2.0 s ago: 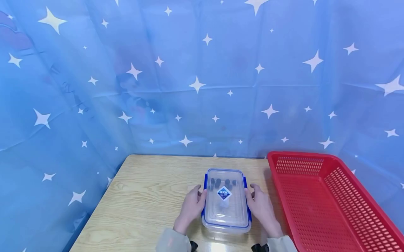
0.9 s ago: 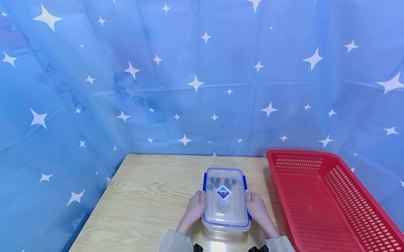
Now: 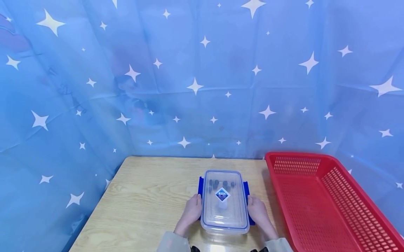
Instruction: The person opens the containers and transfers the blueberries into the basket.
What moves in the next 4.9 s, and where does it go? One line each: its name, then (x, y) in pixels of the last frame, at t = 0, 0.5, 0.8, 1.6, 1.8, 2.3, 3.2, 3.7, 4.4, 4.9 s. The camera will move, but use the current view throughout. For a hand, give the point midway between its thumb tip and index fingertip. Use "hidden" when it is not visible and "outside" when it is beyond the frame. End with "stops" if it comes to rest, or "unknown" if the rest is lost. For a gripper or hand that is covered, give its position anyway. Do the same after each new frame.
clear plastic lid with blue trim: (224, 200) (224, 200) (225, 200) (225, 197) (224, 194) (211, 193) (176, 203) (159, 215) (154, 225) (156, 226)
left hand: (206, 197) (207, 202) (208, 196) (212, 194) (210, 192) (197, 191) (160, 200) (143, 214) (140, 225) (142, 226)
right hand: (253, 199) (253, 202) (252, 196) (248, 194) (247, 192) (234, 190) (201, 199) (184, 213) (177, 230) (178, 230)

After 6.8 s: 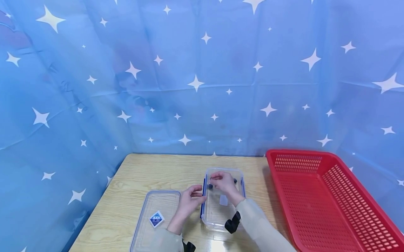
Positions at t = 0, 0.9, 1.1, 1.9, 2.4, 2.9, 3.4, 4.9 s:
blueberry: (210, 186) (211, 186) (212, 187) (210, 187) (212, 176) (220, 165) (241, 157) (290, 164)
right hand: (215, 180) (214, 184) (215, 187) (215, 188) (218, 177) (226, 164) (247, 157) (296, 165)

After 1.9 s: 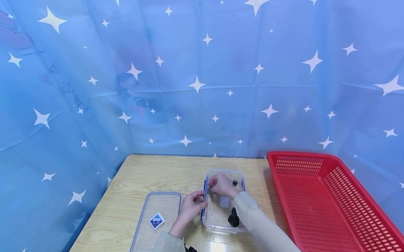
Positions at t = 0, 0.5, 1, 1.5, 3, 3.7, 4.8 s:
blueberry: (211, 188) (213, 177) (221, 167) (242, 158) (291, 166) hidden hidden
right hand: (215, 190) (218, 179) (227, 166) (248, 159) (298, 166) (295, 170) (268, 157)

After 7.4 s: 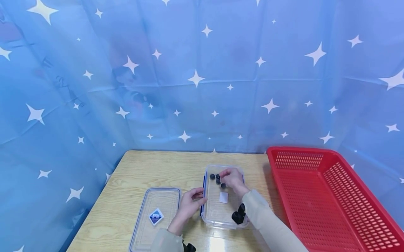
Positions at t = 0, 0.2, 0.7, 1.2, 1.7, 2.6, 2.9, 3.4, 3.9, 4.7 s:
blueberry: (223, 185) (223, 185) (221, 184) (220, 182) (219, 181) (236, 158) (254, 154) (284, 153) (298, 160) (283, 183)
right hand: (226, 180) (226, 181) (228, 185) (227, 188) (225, 182) (240, 158) (259, 153) (289, 152) (306, 159) (309, 161)

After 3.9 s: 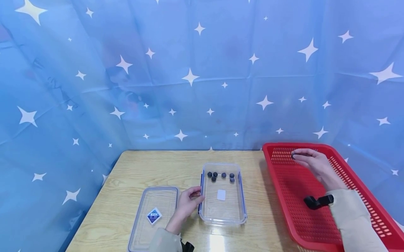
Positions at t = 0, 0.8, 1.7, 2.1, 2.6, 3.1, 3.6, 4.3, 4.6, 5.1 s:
blueberry: (293, 155) (279, 179) hidden hidden hidden hidden hidden hidden hidden hidden
right hand: (300, 154) (303, 157) (258, 150) (241, 153) (222, 160) (220, 170) (220, 177) (215, 180) (214, 183) (212, 185)

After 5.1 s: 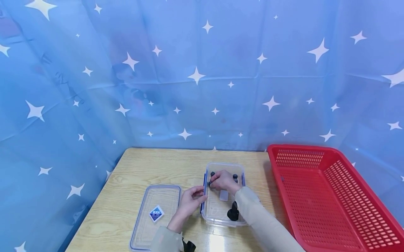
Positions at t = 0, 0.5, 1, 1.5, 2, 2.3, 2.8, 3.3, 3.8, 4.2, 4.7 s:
blueberry: (210, 183) (211, 179) (218, 165) (234, 153) (263, 151) (279, 154) (292, 165) (291, 179) (291, 179) hidden hidden
right hand: (215, 185) (217, 180) (224, 165) (240, 153) (267, 151) (284, 155) (297, 166) (301, 170) (285, 160) (272, 154) (253, 151)

